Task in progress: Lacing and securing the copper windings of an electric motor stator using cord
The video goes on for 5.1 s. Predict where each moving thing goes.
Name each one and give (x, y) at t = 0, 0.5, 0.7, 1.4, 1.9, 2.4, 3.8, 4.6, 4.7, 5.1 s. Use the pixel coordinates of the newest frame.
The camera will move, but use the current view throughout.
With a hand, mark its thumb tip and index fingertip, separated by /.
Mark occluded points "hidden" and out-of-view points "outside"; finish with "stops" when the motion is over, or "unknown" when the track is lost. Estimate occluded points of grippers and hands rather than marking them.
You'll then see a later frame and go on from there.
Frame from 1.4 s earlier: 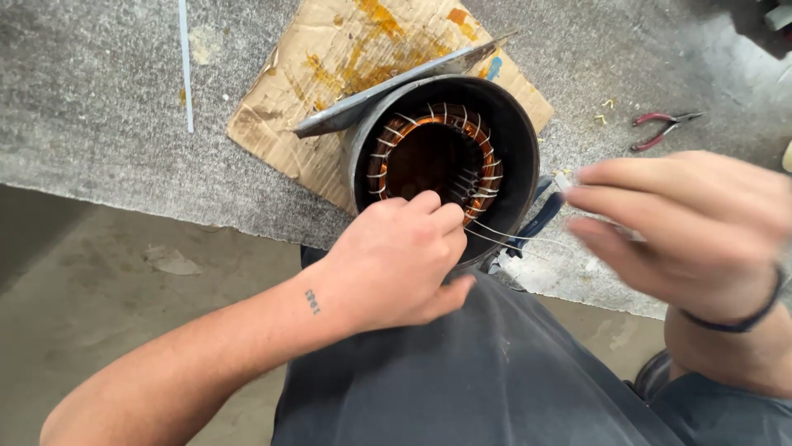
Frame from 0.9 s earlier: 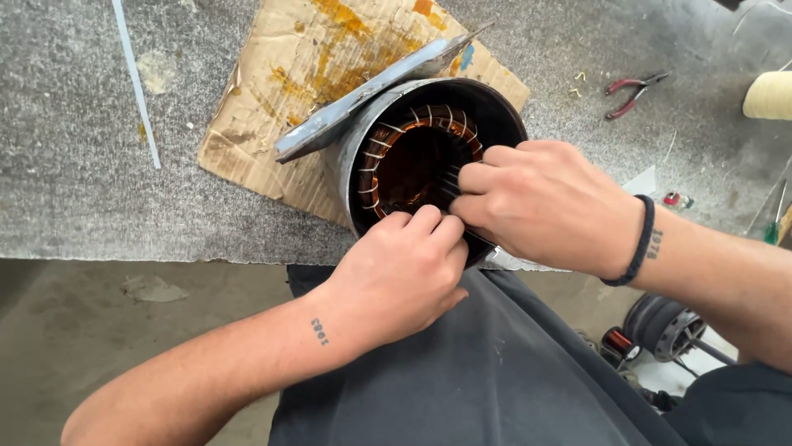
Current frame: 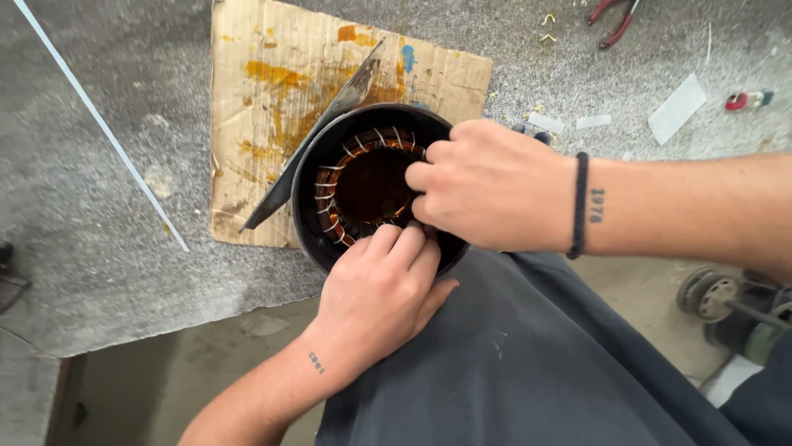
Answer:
motor stator in metal housing with copper windings: (380, 192) (382, 190) (383, 195) (384, 192) (382, 196) (378, 198) (359, 220) (338, 196) (330, 192) (321, 192)
white lacing cord: hidden hidden hidden hidden hidden hidden hidden (402, 199) (396, 199) (380, 202)
left hand: (455, 280)/(419, 263) (450, 273)/(427, 257) (460, 277)/(429, 250) (459, 274)/(424, 262) (455, 266)/(423, 245) (440, 270)/(408, 256) (420, 267)/(415, 288) (420, 213)/(377, 254) (414, 211)/(377, 254) (399, 219)/(360, 260)
right hand: (437, 210)/(458, 220) (441, 267)/(464, 233) (433, 226)/(444, 218) (443, 267)/(466, 262) (377, 238)/(402, 246) (395, 244)/(444, 260) (401, 258)/(440, 267) (339, 159)/(265, 132) (325, 151)/(262, 128) (319, 153)/(261, 124)

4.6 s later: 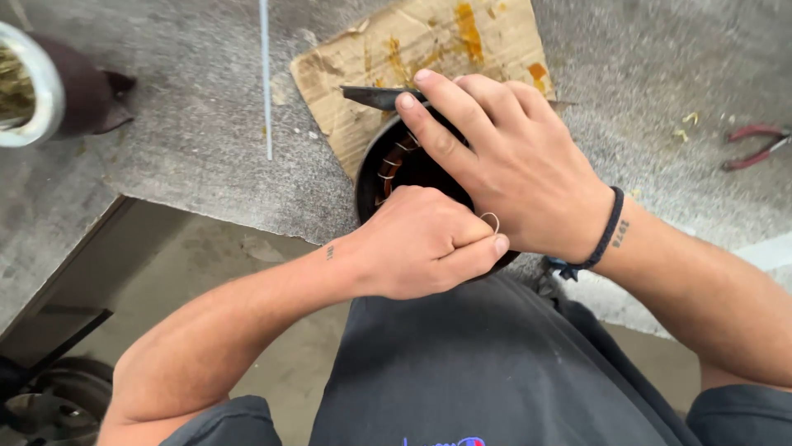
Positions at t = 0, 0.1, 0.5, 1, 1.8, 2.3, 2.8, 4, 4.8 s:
motor stator in metal housing with copper windings: (439, 188) (436, 182) (427, 178) (428, 176) (448, 161) (443, 173) (445, 179) (452, 180) (446, 183)
white lacing cord: (491, 219) (486, 216) (469, 211) (460, 215) (467, 253) (441, 232) (437, 249) (451, 252) (447, 256)
left hand: (501, 239)/(443, 254) (497, 235)/(442, 254) (479, 234)/(424, 250) (464, 232)/(412, 245) (476, 271)/(432, 251) (428, 252)/(427, 212) (416, 223)/(427, 222) (407, 200)/(381, 205) (395, 204)/(363, 213)
right hand: (456, 157)/(410, 104) (450, 145)/(410, 100) (443, 144)/(411, 96) (446, 142)/(417, 88) (460, 197)/(447, 201) (448, 252)/(451, 265) (446, 288)/(447, 293) (456, 300)/(454, 301) (450, 303)/(453, 301)

